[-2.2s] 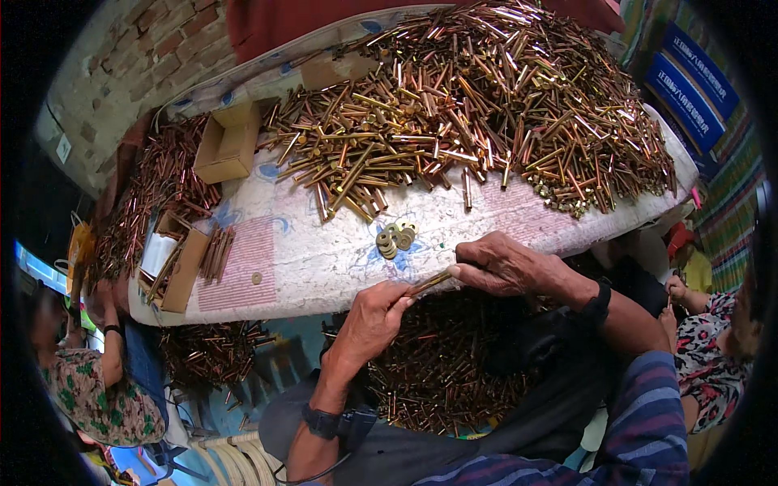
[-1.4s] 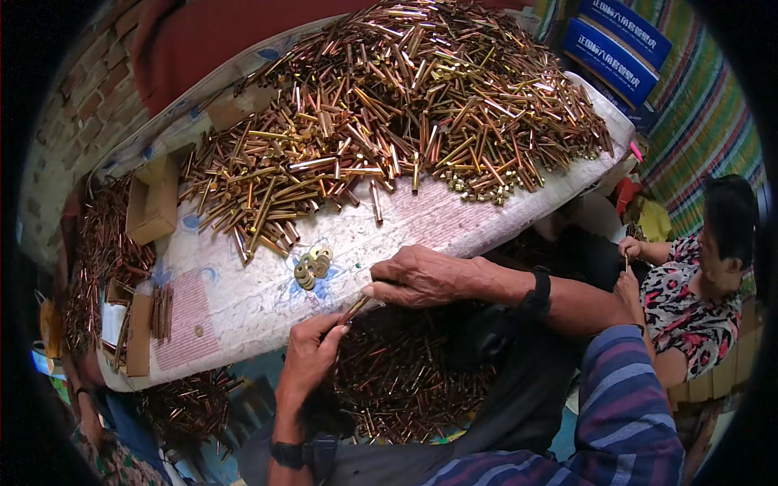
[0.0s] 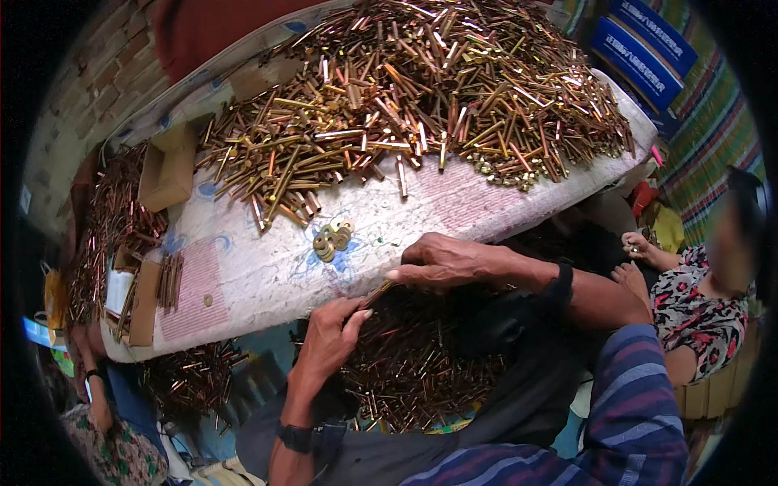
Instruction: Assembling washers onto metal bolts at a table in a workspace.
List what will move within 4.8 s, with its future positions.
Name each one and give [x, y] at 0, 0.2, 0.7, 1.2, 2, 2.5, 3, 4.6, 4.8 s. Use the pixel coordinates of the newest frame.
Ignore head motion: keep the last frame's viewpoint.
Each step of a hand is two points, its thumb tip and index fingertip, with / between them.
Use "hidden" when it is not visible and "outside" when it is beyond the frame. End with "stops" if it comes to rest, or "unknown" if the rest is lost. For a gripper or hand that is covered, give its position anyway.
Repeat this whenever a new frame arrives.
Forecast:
sleeved brass bolt: [376, 294] [383, 292] [384, 297] [376, 304] [391, 317] hidden hidden hidden hidden
left hand: [365, 314]/[365, 303] [368, 312]/[367, 301] [368, 321]/[365, 311] [365, 324]/[361, 312] [374, 337]/[369, 328] [386, 347]/[365, 346] [339, 334]/[322, 329] [304, 344]/[292, 343] [303, 351]/[292, 351]
right hand: [390, 270]/[422, 284] [393, 269]/[429, 289] [391, 272]/[427, 293] [391, 285]/[425, 306] [406, 268]/[431, 271] [488, 235]/[496, 240] [541, 249]/[543, 263] [512, 299]/[519, 297] [511, 337]/[518, 334]

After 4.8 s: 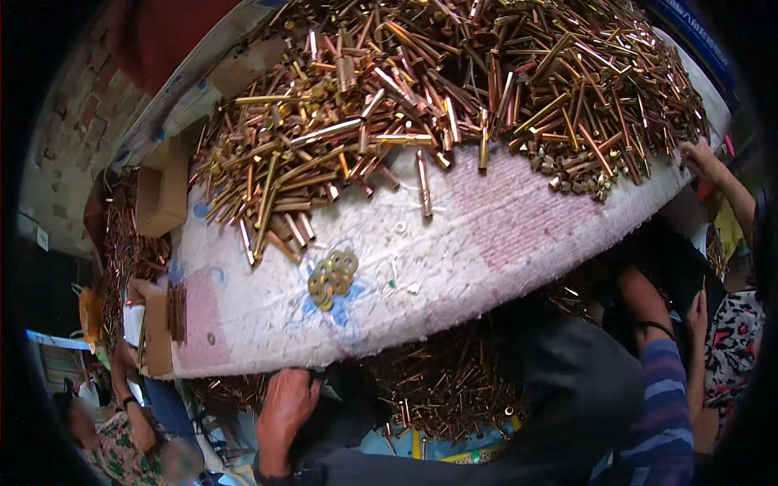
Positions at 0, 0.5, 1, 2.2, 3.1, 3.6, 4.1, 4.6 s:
handful of brass nuts: hidden hidden hidden hidden hidden hidden [649, 294] [470, 225]
left hand: [318, 382]/[308, 380] [313, 379]/[297, 382] [297, 371]/[277, 383] [288, 381]/[285, 362] [330, 377]/[318, 373] [347, 385]/[330, 362] [355, 385]/[342, 358] [362, 381]/[352, 353]
right hand: [559, 355]/[568, 350] [572, 291]/[578, 287] [589, 227]/[594, 224] [546, 259]/[548, 250] [551, 233]/[551, 223] [621, 207]/[609, 201] [651, 246]/[639, 242] [465, 198]/[470, 191]

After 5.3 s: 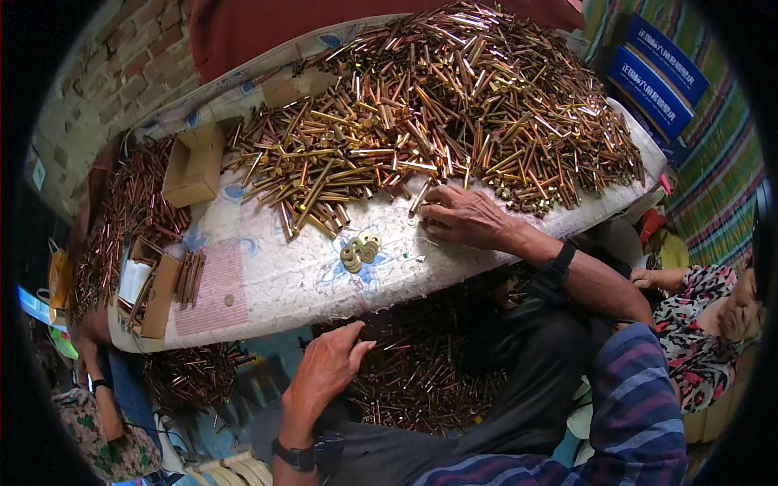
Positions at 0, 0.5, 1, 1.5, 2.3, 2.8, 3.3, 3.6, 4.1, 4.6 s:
brass hex bolt: hidden hidden hidden [365, 182] [336, 282] [322, 283] [327, 283] [339, 283] [353, 283] [354, 282]
flat brass washer: hidden hidden hidden hidden hidden hidden hidden [365, 239] [364, 255] [361, 256]
left hand: [370, 343]/[359, 324] [365, 340]/[352, 322] [354, 338]/[344, 320] [336, 329]/[330, 316] [328, 304]/[333, 298] [319, 307]/[327, 319] [325, 308]/[332, 319] [335, 304]/[342, 316] [347, 305]/[353, 312] [350, 303]/[356, 302]
right hand: [431, 230]/[424, 212] [444, 202]/[428, 190] [366, 197]/[378, 182] [382, 175]/[397, 178] [354, 251]/[371, 267] [355, 254]/[360, 249] [355, 252]/[368, 246] [362, 227]/[373, 242] [362, 248]/[361, 256] [364, 256]/[359, 259]

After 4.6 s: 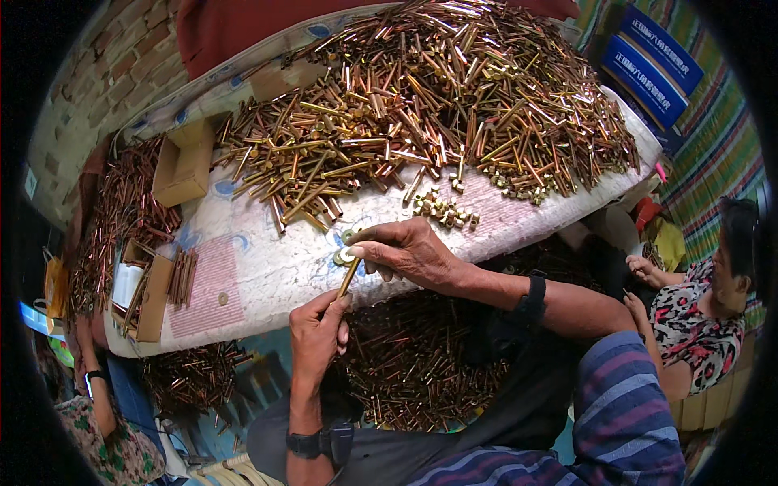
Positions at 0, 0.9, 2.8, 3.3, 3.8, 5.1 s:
brass hex bolt: [349, 277] [353, 268] [360, 280] [357, 276] [356, 278] [366, 289]
copper-colored metal sleeve: [413, 186] [404, 194] [360, 273] [356, 277] [355, 279] [365, 290]
flat brass washer: [355, 250] [344, 293] hidden hidden hidden hidden
small brass nut: hidden hidden hidden [397, 221] [397, 221] [381, 266]
left hand: [346, 298]/[352, 297] [348, 296]/[356, 305] [361, 305]/[366, 295] [358, 303]/[361, 297] [357, 304]/[361, 299] [352, 312]/[364, 311]
right hand: [357, 250]/[353, 253] [409, 195]/[410, 188] [359, 277]/[366, 268] [401, 229]/[405, 219] [400, 224]/[411, 215] [394, 274]/[378, 264]

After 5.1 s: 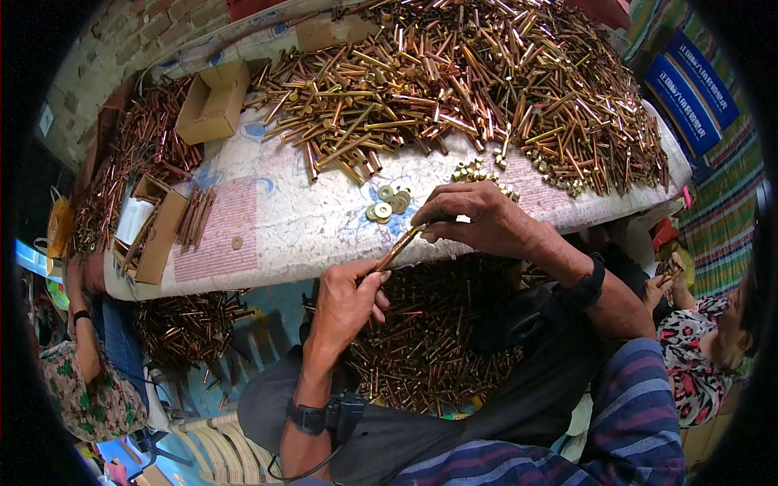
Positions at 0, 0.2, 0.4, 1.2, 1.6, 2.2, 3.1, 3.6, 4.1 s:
brass hex bolt: [397, 249] [398, 250] [399, 250] [396, 264] [399, 264] [397, 265] [412, 260] hidden hidden
brass hex bolt: hidden hidden hidden hidden hidden hidden hidden [354, 154] [386, 224]
copper-colored metal sleeve: [396, 250] [397, 251] [398, 251] [393, 266] [397, 266] [396, 266] [412, 260] hidden hidden
small brass nut: [421, 226] [421, 227] [421, 229] [417, 252] [419, 251] [414, 252] [436, 244] hidden hidden
left hand: [377, 273]/[389, 274] [377, 273]/[388, 274] [378, 274]/[389, 271] [379, 281]/[387, 273] [384, 279]/[391, 274] [382, 279]/[390, 274] [394, 283]/[393, 287] [400, 284]/[389, 269] [372, 256]/[357, 232]
right hand: [432, 237]/[418, 223] [432, 238]/[418, 224] [430, 238]/[425, 224] [424, 245]/[447, 245] [418, 249]/[444, 245] [415, 253]/[441, 256] [391, 170]/[402, 162] [373, 147]/[378, 142] [415, 203]/[422, 203]

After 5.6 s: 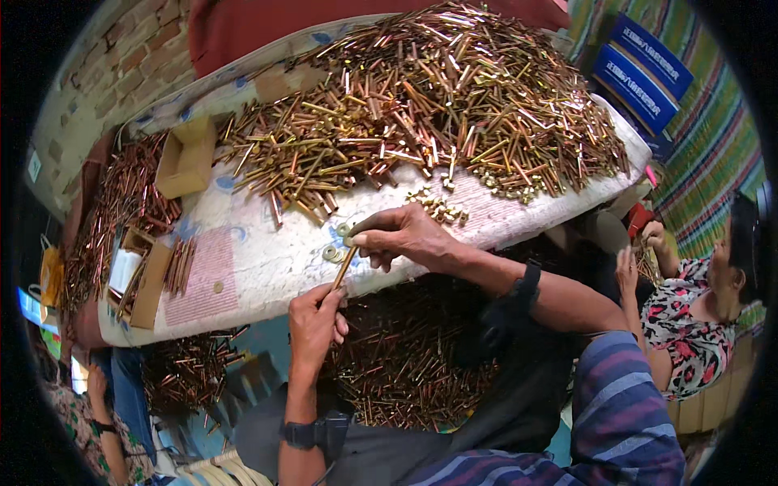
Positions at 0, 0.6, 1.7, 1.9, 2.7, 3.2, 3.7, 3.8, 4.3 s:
brass hex bolt: [344, 267] [356, 260] [368, 263] [372, 260] [369, 258] [366, 262] [372, 267] [366, 264] [357, 263]
brass metal sleeve: [452, 163] [452, 163] [446, 171] [408, 198] [401, 202] [373, 250] [373, 266] [366, 264] [357, 263]
flat brass washer: [351, 241] [352, 272] hidden hidden hidden hidden hidden hidden hidden
left hand: [338, 291]/[347, 292] [351, 285]/[357, 289] [361, 287]/[365, 289] [366, 285]/[370, 291] [363, 289]/[367, 304] [365, 292]/[369, 299] [368, 292]/[372, 304] [364, 291]/[368, 304] [354, 288]/[360, 300]
right hand: [359, 237]/[352, 238] [365, 272]/[356, 267] [439, 180]/[439, 186] [403, 210]/[402, 213] [391, 222]/[392, 225] [370, 271]/[367, 264] [381, 269]/[381, 266] [399, 235]/[390, 227] [408, 213]/[418, 205]

